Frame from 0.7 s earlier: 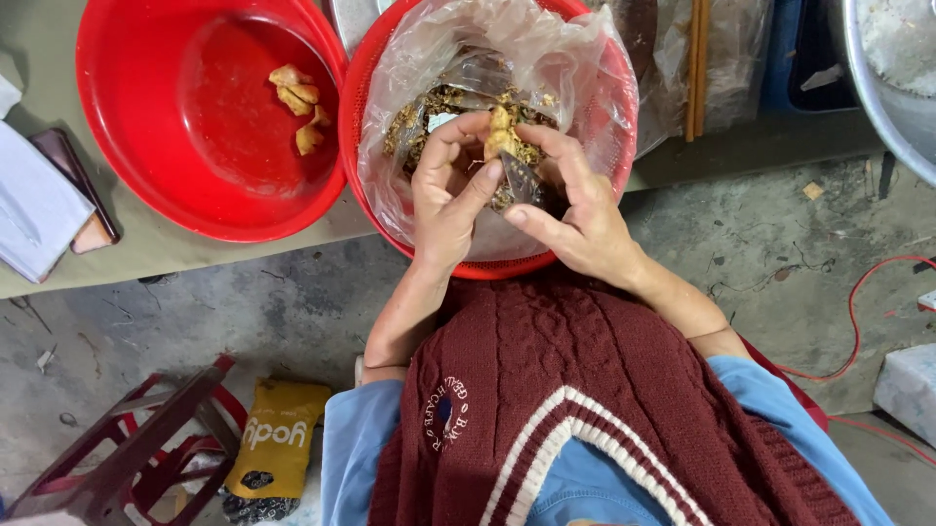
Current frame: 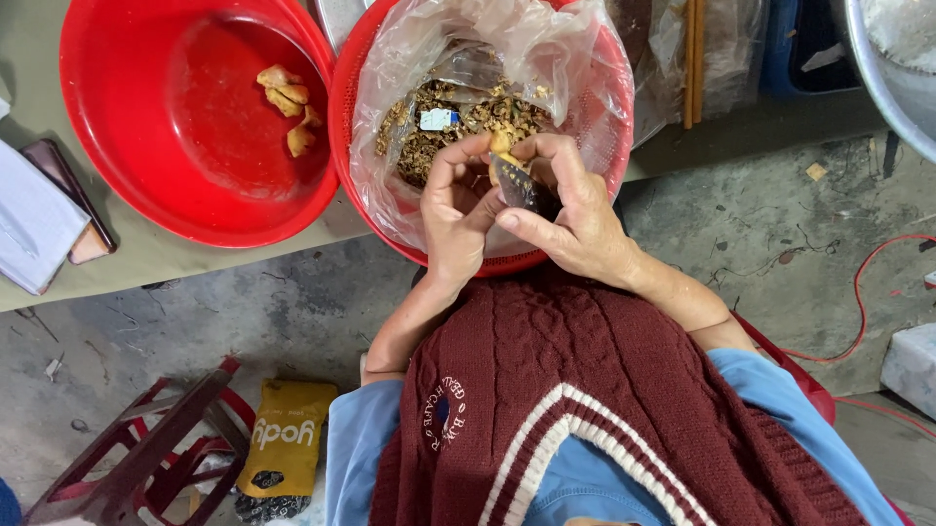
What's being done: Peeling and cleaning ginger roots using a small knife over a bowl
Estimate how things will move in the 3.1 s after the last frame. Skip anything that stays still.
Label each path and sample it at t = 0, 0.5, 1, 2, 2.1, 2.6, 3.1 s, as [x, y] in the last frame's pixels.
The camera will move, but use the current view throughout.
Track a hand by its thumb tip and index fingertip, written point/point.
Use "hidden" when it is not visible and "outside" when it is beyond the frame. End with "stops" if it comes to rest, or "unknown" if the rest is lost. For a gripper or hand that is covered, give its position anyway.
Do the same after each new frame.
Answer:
left hand: [512, 191]/[484, 136] [499, 180]/[473, 130] [511, 193]/[480, 144] [508, 196]/[479, 149] [508, 196]/[481, 151] [493, 183]/[477, 140] [512, 195]/[491, 156]
right hand: [497, 213]/[513, 144] [496, 217]/[513, 137] [495, 222]/[517, 154] [493, 225]/[515, 155] [493, 224]/[515, 158] [490, 224]/[511, 144] [506, 213]/[528, 162]

